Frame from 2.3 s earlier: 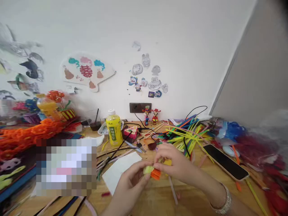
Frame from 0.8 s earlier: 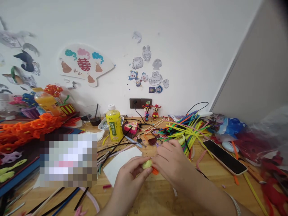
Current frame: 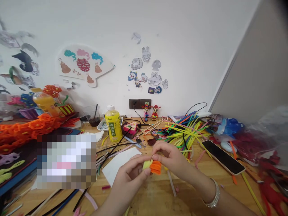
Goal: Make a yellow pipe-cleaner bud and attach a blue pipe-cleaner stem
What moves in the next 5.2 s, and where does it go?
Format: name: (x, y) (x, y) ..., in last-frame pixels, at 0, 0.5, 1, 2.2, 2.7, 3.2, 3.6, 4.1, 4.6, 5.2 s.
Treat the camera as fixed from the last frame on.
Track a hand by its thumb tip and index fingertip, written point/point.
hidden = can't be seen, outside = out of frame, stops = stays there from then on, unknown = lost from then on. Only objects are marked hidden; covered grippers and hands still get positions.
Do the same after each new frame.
yellow and orange pipe-cleaner bud: (152, 166) (149, 161) (145, 158) (146, 159) (147, 167) (149, 166) (149, 169) (152, 170) (152, 168) (141, 156)
left hand: (151, 169)/(154, 159) (148, 167)/(149, 159) (146, 165)/(143, 158) (146, 166)/(143, 163) (148, 170)/(149, 168) (149, 169)/(149, 165) (151, 170)/(151, 169) (149, 172)/(152, 164) (150, 172)/(156, 162) (142, 159)/(141, 157)
right hand: (151, 156)/(153, 159) (152, 160)/(150, 167) (148, 166)/(145, 169) (154, 161)/(153, 166) (152, 161)/(150, 163) (151, 158)/(152, 161) (151, 160)/(152, 163) (152, 161)/(155, 162) (148, 158)/(152, 162) (148, 165)/(148, 170)

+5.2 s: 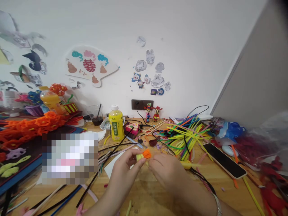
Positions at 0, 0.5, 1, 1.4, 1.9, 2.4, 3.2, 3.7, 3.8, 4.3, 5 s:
yellow and orange pipe-cleaner bud: (144, 155) (146, 161) (150, 169) (154, 170) (156, 175) (146, 157) (150, 165) (146, 162) (148, 164) stops
left hand: (145, 159)/(144, 156) (151, 159)/(151, 159) (153, 172)/(155, 167) (156, 176)/(154, 170) (154, 180)/(157, 171) (144, 160)/(147, 154) (150, 171)/(151, 160) (153, 164)/(153, 162) (153, 166)/(155, 165) (150, 166)/(149, 160) (152, 161)/(152, 162)
right hand: (151, 165)/(150, 169) (152, 162)/(149, 166) (154, 166)/(153, 168) (160, 170)/(161, 172) (155, 167)/(157, 166) (148, 169)/(149, 177) (153, 160)/(155, 163) (150, 170)/(151, 170) (152, 172)/(153, 172) (154, 167)/(153, 165) (157, 169)/(152, 169)

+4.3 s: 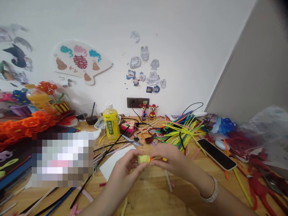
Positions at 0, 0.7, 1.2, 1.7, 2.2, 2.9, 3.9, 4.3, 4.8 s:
yellow and orange pipe-cleaner bud: (144, 159) (145, 161) (144, 160) (144, 161) (143, 157) (149, 170) (149, 169) (145, 159) (145, 162)
left hand: (145, 163)/(145, 157) (146, 158)/(147, 159) (147, 159)/(141, 154) (148, 162)/(144, 162) (146, 158)/(145, 157) (151, 174)/(155, 172) (149, 171)/(154, 166) (146, 161)/(146, 150) (147, 164)/(149, 160)
right hand: (149, 164)/(148, 163) (152, 166)/(147, 166) (152, 164)/(150, 168) (154, 169)/(148, 171) (155, 159)/(157, 164) (152, 168)/(153, 168) (153, 167)/(153, 164) (150, 160)/(150, 160) (151, 161)/(151, 161)

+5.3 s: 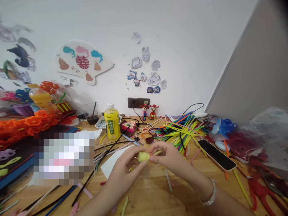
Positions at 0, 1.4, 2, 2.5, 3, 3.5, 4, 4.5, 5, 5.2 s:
yellow and orange pipe-cleaner bud: (144, 157) (143, 158) (146, 162) (143, 159) (144, 162) (140, 160) (141, 161) (143, 163) stops
left hand: (146, 161)/(148, 152) (145, 157)/(146, 156) (146, 167)/(149, 161) (148, 160)/(146, 158) (143, 166)/(148, 161) (145, 161)/(143, 159) (144, 163)/(144, 160) (145, 166)/(146, 162) stops
right hand: (149, 159)/(150, 155) (146, 160)/(149, 157) (148, 153)/(149, 157) (149, 156)/(149, 156) (148, 154)/(147, 156) (147, 158)/(145, 155) (147, 160)/(145, 157) (147, 161)/(147, 159) (147, 162)/(145, 159) (147, 163)/(146, 161)

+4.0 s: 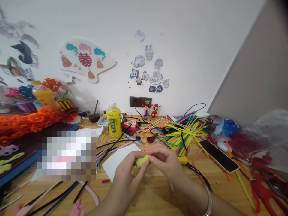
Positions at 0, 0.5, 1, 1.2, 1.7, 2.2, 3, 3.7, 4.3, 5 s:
yellow and orange pipe-cleaner bud: (143, 160) (145, 162) (143, 162) (143, 164) (142, 163) (143, 164) (146, 154) (145, 162) (147, 159) (149, 160)
left hand: (146, 162)/(146, 159) (147, 165)/(148, 161) (146, 164)/(147, 161) (147, 165)/(148, 163) (145, 163)/(145, 162) (145, 166)/(145, 164) (147, 158)/(147, 154) (150, 162)/(151, 160) (150, 162)/(153, 160) (151, 162)/(152, 173)
right hand: (149, 159)/(147, 156) (149, 160)/(149, 158) (150, 161)/(147, 157) (150, 162)/(148, 160) (148, 161)/(146, 157) (149, 162)/(147, 158) (152, 152)/(147, 151) (151, 158)/(146, 160) (153, 154)/(149, 159) (151, 151)/(150, 158)

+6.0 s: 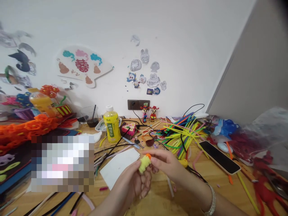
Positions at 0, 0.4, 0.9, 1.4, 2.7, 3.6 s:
yellow and orange pipe-cleaner bud: (145, 163) (146, 166) (143, 164) (143, 166) (143, 167) (141, 169)
left hand: (144, 159)/(151, 169) (146, 161)/(150, 174) (148, 163)/(147, 175) (149, 164)/(146, 176) (149, 168)/(150, 174) (147, 166)/(148, 174)
right hand: (149, 160)/(141, 155) (150, 166)/(147, 164) (149, 165)/(143, 166) (147, 163)/(145, 160) (150, 166)/(150, 165) (147, 168)/(145, 166)

